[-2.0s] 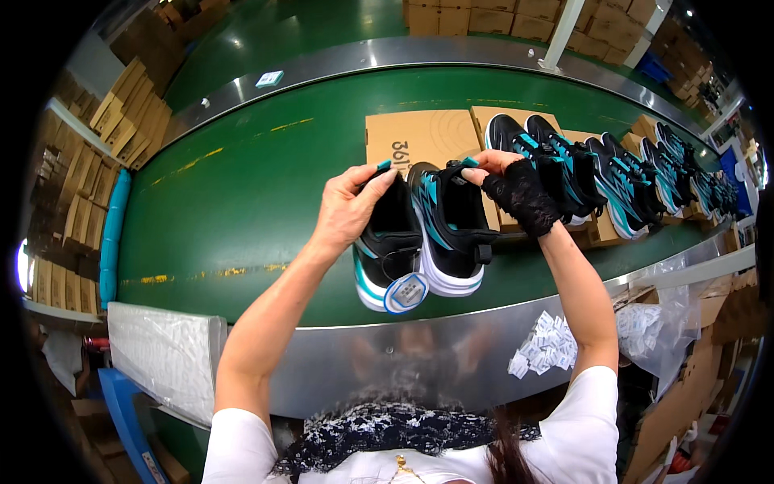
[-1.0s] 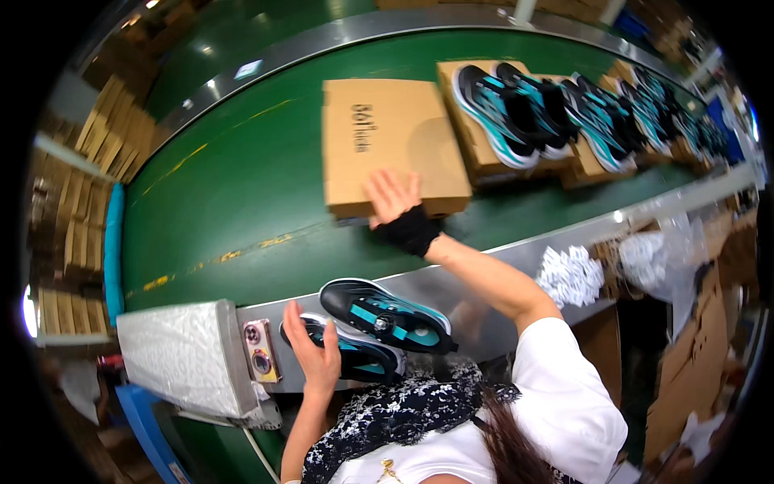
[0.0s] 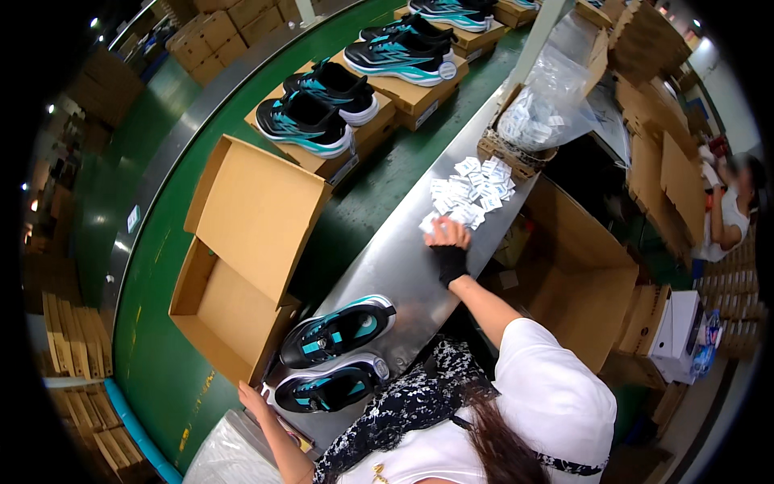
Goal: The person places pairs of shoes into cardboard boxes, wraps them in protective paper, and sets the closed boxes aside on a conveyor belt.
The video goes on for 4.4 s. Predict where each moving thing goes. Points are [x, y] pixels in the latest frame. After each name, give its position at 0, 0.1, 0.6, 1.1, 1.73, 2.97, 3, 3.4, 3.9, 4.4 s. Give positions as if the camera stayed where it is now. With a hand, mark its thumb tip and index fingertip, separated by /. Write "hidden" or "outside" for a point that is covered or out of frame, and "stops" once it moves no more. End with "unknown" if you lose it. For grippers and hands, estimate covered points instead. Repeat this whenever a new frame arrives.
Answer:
black and teal sneaker: [330, 385] [330, 385] [330, 385] [330, 385] [330, 385] [310, 389] [306, 396] [215, 314] hidden hidden
black and teal sneaker: [339, 332] [339, 332] [339, 332] [339, 332] [339, 332] [339, 332] [339, 332] [339, 332] [339, 332] [295, 369]
brown cardboard shoebox: [242, 269] [245, 269] [233, 289] [242, 277] [248, 354] stops
small white desiccant packet: [432, 224] [417, 236] [257, 272] [231, 327] hidden hidden hidden hidden hidden hidden
white patterned wrapping paper sheet: [236, 454] [236, 454] [236, 454] [236, 454] [135, 335] [222, 290] [221, 293] [193, 313] [205, 319] [171, 344]
left hand: [237, 380]/[240, 378] [237, 378]/[241, 376] [238, 423]/[236, 420] [214, 447]/[204, 444] [149, 365]/[148, 353] [206, 389]/[210, 384] [205, 392]/[208, 387] [188, 401]/[188, 396] [238, 353]/[222, 340] [291, 403]/[252, 374]
right hand: [429, 236]/[435, 223] [414, 253]/[416, 245] [251, 290]/[245, 260] [257, 350]/[259, 346] [185, 347]/[182, 336] [327, 406]/[301, 370] [319, 405]/[295, 369] [209, 314]/[215, 298] [275, 358]/[247, 333] [291, 393]/[248, 365]

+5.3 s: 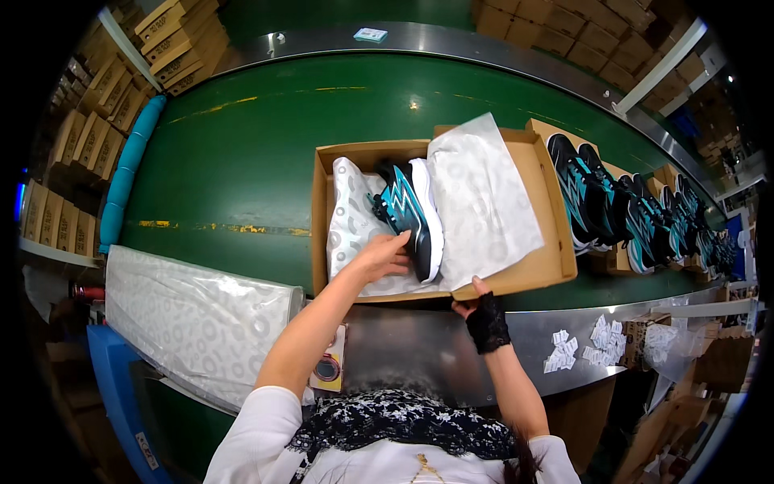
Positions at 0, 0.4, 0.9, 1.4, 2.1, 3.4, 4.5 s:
brown cardboard shoebox: [435, 215] [382, 222] [376, 224] [171, 329] hidden hidden hidden
black and teal sneaker: [576, 194] [576, 194] [576, 194] [576, 194] [576, 194] [421, 365] [447, 372]
left hand: [407, 232]/[409, 246] [328, 245]/[328, 242] [296, 218]/[327, 221] [157, 399]/[161, 373] [438, 235]/[427, 227] [441, 391]/[436, 385] [368, 310]/[365, 304]
right hand: [466, 295]/[467, 291] [444, 288]/[425, 266] [487, 247]/[484, 198] [506, 299]/[507, 274] [612, 208]/[617, 200] [504, 321]/[496, 303] [541, 340]/[547, 337]

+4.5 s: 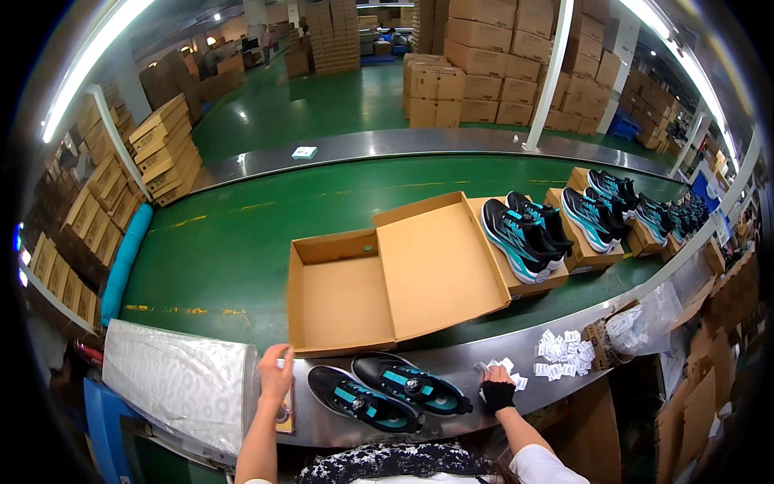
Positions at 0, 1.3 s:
small white desiccant packet: [493, 365] [314, 312]
white patterned wrapping paper sheet: [175, 385] [177, 308]
left hand: [291, 353]/[290, 349] [160, 306]/[164, 306]
right hand: [484, 374]/[490, 370] [313, 370]/[305, 326]

